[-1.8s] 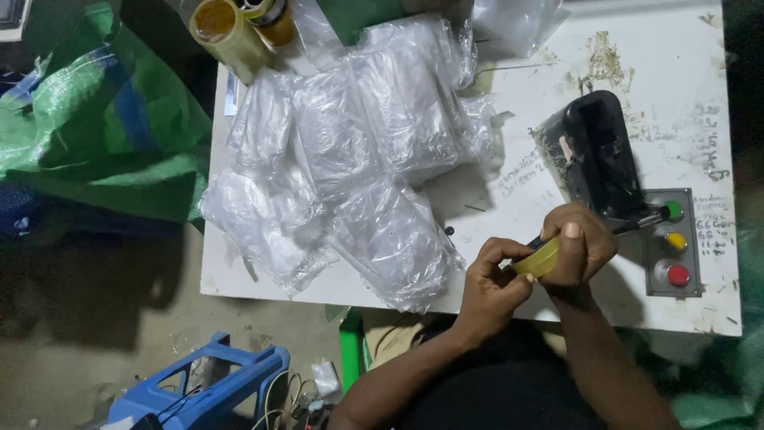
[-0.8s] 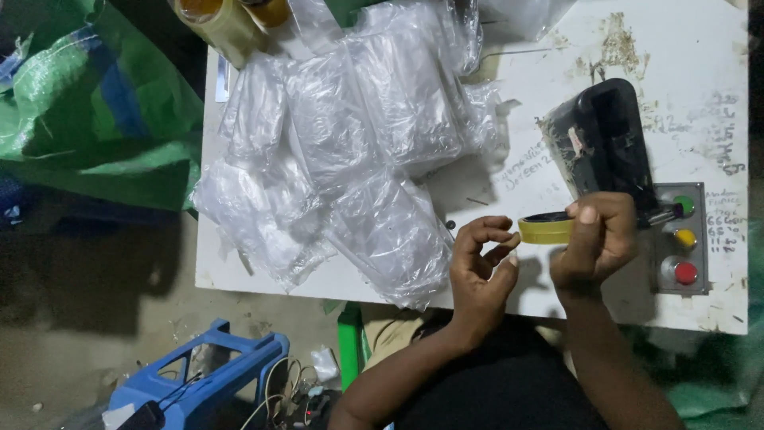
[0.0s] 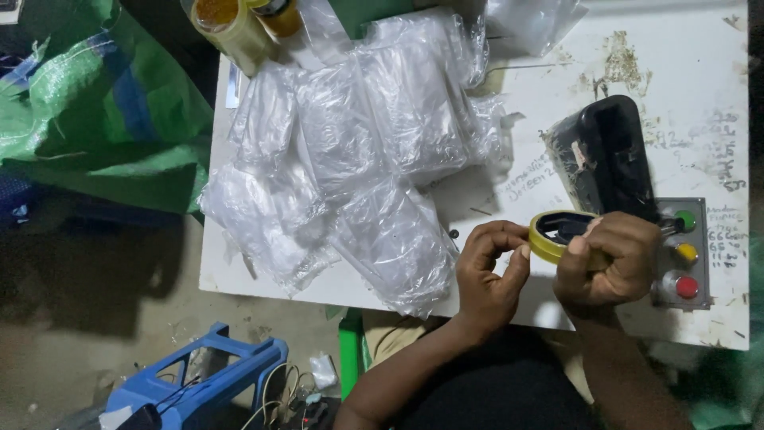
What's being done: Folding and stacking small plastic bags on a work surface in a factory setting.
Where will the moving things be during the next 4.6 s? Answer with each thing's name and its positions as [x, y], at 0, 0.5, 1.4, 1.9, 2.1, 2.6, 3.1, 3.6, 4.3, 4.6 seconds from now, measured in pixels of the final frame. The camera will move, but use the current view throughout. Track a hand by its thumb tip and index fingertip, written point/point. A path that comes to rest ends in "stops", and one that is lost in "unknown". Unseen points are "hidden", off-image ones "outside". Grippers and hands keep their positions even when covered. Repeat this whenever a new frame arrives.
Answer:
yellowish tape roll with black hub: [562, 238] [571, 249] [573, 251] [582, 277] [578, 280] [592, 275] [590, 271] [585, 270] [579, 267] [577, 269]
left hand: [525, 247]/[524, 245] [533, 267]/[544, 245] [532, 257]/[538, 297] [574, 285]/[569, 281] [571, 289]/[561, 286] [558, 295]/[577, 278] [559, 292]/[570, 274] [561, 290]/[564, 276] [550, 284]/[558, 272] [551, 287]/[554, 270]
right hand: [582, 240]/[589, 240] [611, 218]/[594, 232] [592, 248]/[596, 270] [613, 242]/[589, 265] [602, 255]/[582, 268] [638, 228]/[600, 255] [632, 217]/[600, 246] [627, 217]/[596, 246] [620, 221]/[591, 250] [621, 220]/[582, 249]

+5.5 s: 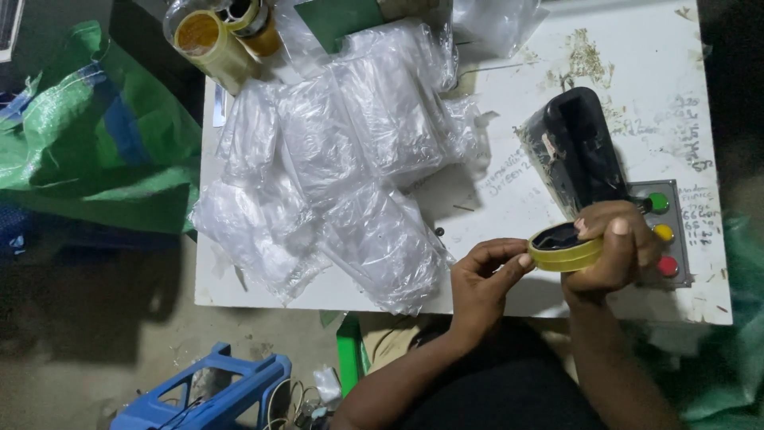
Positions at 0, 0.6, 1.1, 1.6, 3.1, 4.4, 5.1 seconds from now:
yellowish tape roll with black hub: [565, 247] [572, 247] [574, 246] [571, 272] [522, 269] [529, 236] [557, 250]
thin metal pin: [463, 208] [463, 208] [463, 208] [463, 208] [463, 208] [463, 208] [479, 197]
left hand: [529, 260]/[525, 248] [525, 253]/[528, 249] [530, 268]/[528, 240] [533, 271]/[533, 267] [517, 266]/[508, 268] [537, 295]/[533, 269] [445, 208]/[451, 211]
right hand: [618, 238]/[601, 228] [608, 229]/[622, 221] [629, 203]/[590, 222] [618, 265]/[601, 270] [573, 238]/[538, 257] [526, 261]/[544, 252] [564, 281]/[585, 259]

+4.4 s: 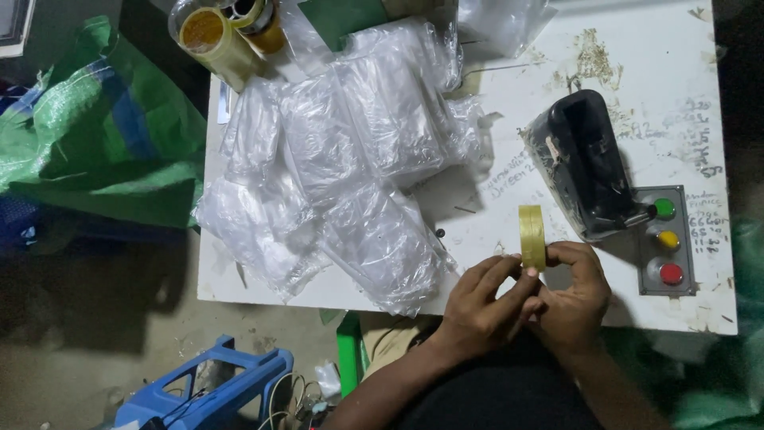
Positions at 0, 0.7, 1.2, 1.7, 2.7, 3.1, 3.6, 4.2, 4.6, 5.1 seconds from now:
yellowish tape roll with black hub: [531, 238] [560, 251] [651, 218] [655, 140] [600, 151] [602, 146] stops
thin metal pin: [464, 209] [482, 196] [493, 188] [609, 157] hidden hidden hidden hidden hidden hidden
left hand: [537, 297]/[534, 271] [448, 205]/[454, 210] [486, 206]/[480, 201] [592, 167]/[591, 175] [586, 157]/[587, 162] [590, 152]/[590, 152] [587, 152]/[587, 149] [583, 142]/[581, 139] [575, 163]/[593, 147] [569, 183]/[590, 148]
right hand: [528, 262]/[546, 253] [566, 283]/[588, 261] [665, 249]/[698, 211] [667, 162]/[698, 131] [603, 186]/[634, 160] [605, 182]/[636, 158] [600, 178]/[634, 157] [596, 179]/[629, 161] stops

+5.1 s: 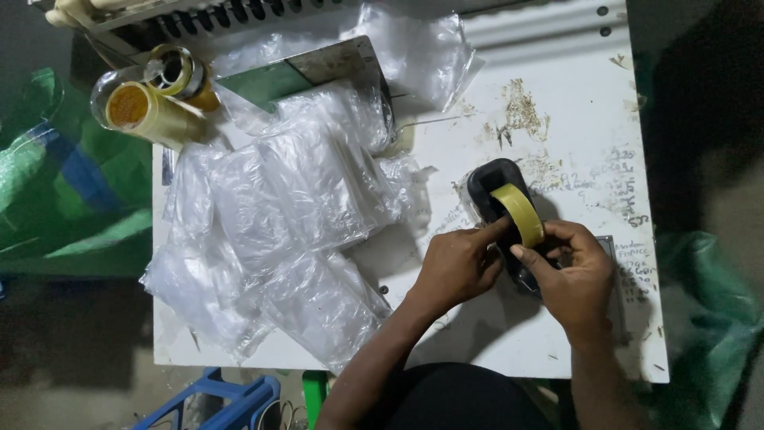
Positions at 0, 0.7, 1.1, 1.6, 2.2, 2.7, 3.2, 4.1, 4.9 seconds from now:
yellowish tape roll with black hub: [517, 215] [524, 226] [523, 234] [519, 224] [519, 234] [519, 234] [519, 234] [520, 215] [533, 44]
black tape dispenser: [513, 223] [513, 223] [513, 223] [513, 223] [513, 223] [513, 223] [513, 223] [524, 209] [528, 71]
left hand: [493, 256]/[510, 221] [499, 271]/[515, 235] [525, 271]/[515, 254] [564, 266]/[536, 273] [575, 358]/[573, 336] [537, 300]/[552, 280] [523, 374]/[530, 349] [469, 395]/[455, 366] [391, 339]/[401, 325]
right hand: [516, 252]/[544, 232] [520, 262]/[549, 234] [564, 276]/[559, 241] [566, 273]/[565, 245] [572, 301]/[560, 307] [600, 299]/[591, 285] [542, 360]/[524, 355] [503, 267]/[551, 257] [462, 216]/[468, 200]

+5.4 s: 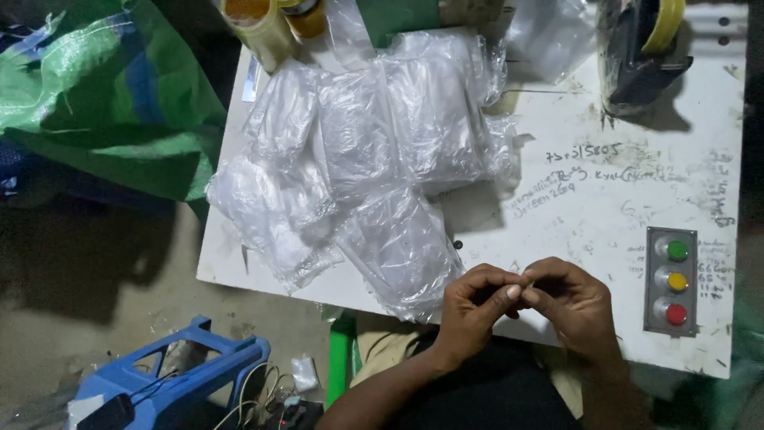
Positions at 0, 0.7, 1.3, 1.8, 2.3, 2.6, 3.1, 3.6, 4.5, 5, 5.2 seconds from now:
small clear plastic bag: [400, 253] [400, 253] [405, 248] [519, 258] [565, 259] [540, 260] [539, 293] [536, 305] [510, 220] [541, 237] [540, 269]
left hand: [518, 288]/[525, 282] [477, 297]/[487, 302] [260, 346]/[266, 341] [413, 328]/[400, 300] [528, 252]/[533, 221] [502, 279]/[505, 251] [542, 260]/[537, 255] [537, 274]/[525, 272] [514, 220]/[511, 216] [547, 234]/[546, 238] [538, 237]/[540, 242]
right hand: [527, 292]/[527, 280] [519, 319]/[522, 300] [442, 262]/[455, 256] [560, 233]/[565, 199] [494, 240]/[527, 189] [546, 276]/[545, 264] [556, 252]/[550, 253] [548, 272]/[555, 273] [661, 87]/[655, 100] [550, 226]/[555, 251] [544, 251]/[555, 202]

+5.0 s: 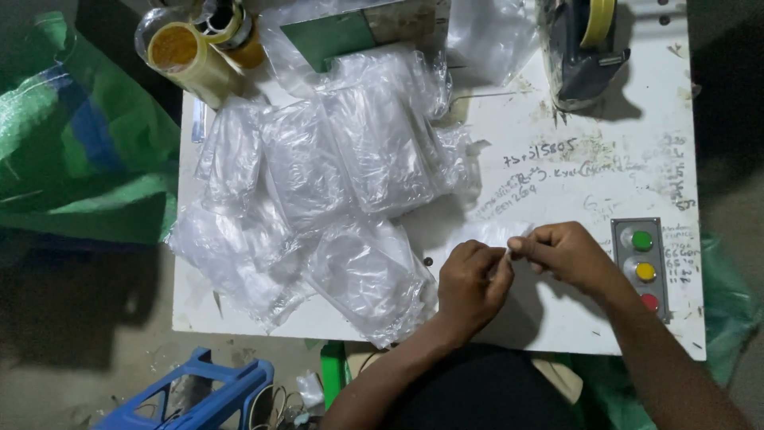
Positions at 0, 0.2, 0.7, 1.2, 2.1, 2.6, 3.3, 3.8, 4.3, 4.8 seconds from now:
small clear plastic bag: [506, 248] [508, 282] [556, 212] [560, 202] stops
small clear plastic bag: [371, 279] [371, 279] [372, 279] [482, 296] [482, 296] [485, 299] [479, 225] [490, 221] [477, 227] [518, 261]
left hand: [505, 254]/[505, 256] [496, 258]/[499, 261] [372, 340]/[379, 299] [454, 263]/[458, 279] [481, 263]/[481, 259] [490, 271]/[480, 259] [472, 230]/[467, 220] [482, 239]/[479, 225] [499, 242]/[496, 244] [505, 251]/[509, 249]
right hand: [510, 241]/[519, 263] [506, 268]/[514, 213] [578, 224]/[586, 204] [502, 312]/[498, 298] [506, 256]/[499, 255] [502, 272]/[497, 269] [615, 49]/[618, 51] [608, 83]/[613, 83] [508, 241]/[515, 253] [522, 273]/[521, 259]

